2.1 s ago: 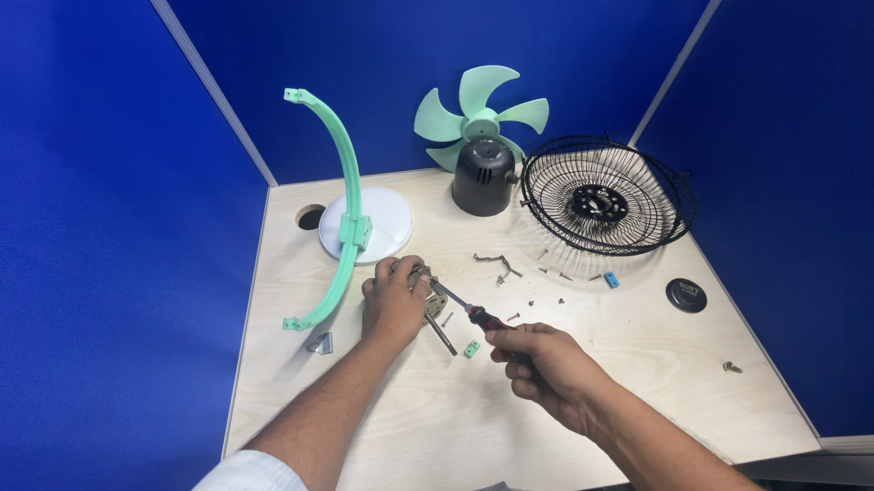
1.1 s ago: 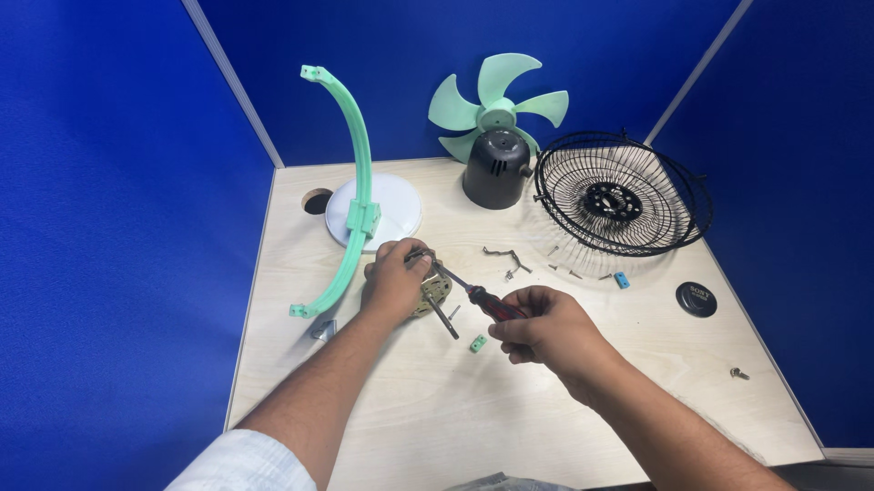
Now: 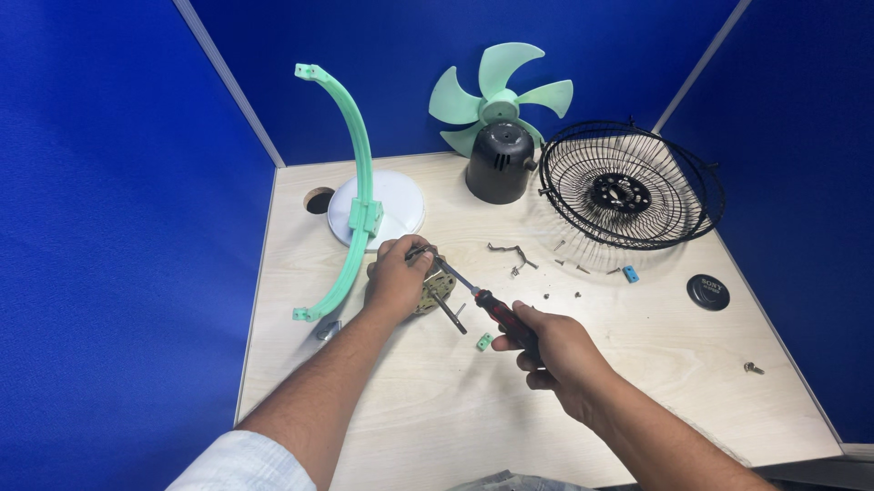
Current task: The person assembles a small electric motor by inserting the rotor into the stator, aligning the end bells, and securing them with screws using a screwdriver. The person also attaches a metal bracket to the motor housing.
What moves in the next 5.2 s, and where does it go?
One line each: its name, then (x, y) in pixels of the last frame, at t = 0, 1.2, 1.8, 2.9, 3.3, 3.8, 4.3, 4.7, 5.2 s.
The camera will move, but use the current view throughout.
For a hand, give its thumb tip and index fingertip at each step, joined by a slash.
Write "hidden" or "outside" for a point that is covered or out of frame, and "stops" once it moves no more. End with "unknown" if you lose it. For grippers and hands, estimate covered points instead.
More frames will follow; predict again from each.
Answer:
right hand: (519, 308)/(501, 334) (505, 317)/(503, 337) (493, 335)/(506, 334) (507, 316)/(503, 340) (509, 327)/(507, 349) (496, 337)/(508, 344) (510, 322)/(512, 343) (524, 318)/(507, 349) (504, 331)/(507, 344)

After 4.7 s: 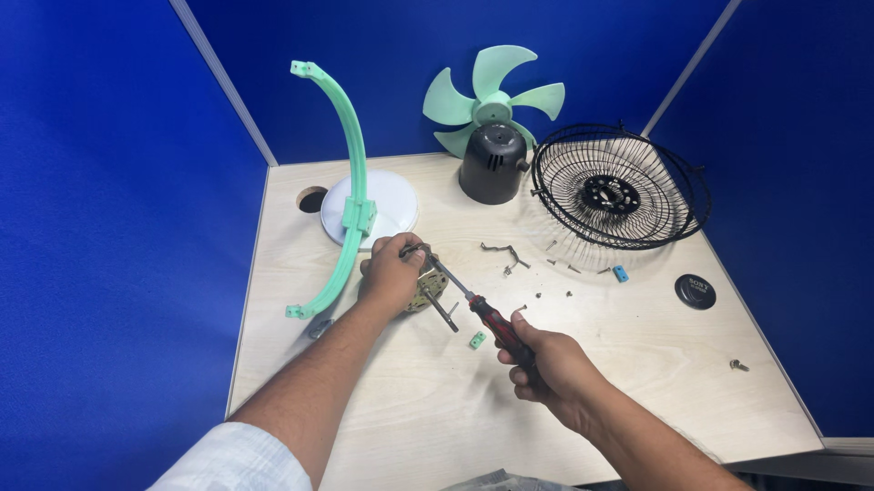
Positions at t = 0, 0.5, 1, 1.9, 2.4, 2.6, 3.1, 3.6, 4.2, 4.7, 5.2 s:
right hand: (517, 315)/(500, 346) (497, 328)/(500, 340) (497, 326)/(506, 334) (508, 313)/(498, 348) (502, 323)/(495, 338) (511, 323)/(489, 344) (498, 324)/(494, 346) (495, 315)/(509, 331) (515, 304)/(504, 336) (504, 307)/(489, 340) (488, 320)/(500, 337)

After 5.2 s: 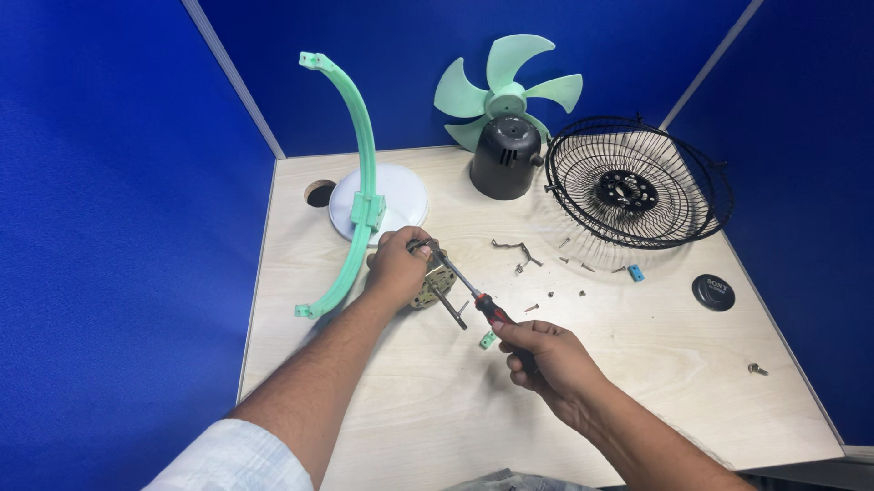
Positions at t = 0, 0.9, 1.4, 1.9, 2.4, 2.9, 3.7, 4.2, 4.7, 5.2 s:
right hand: (498, 323)/(511, 341) (510, 321)/(487, 348) (504, 321)/(506, 338) (505, 315)/(516, 333) (515, 313)/(495, 343) (496, 338)/(505, 346) (512, 329)/(496, 351) (512, 332)/(515, 335) (516, 310)/(513, 333) (509, 321)/(511, 333)

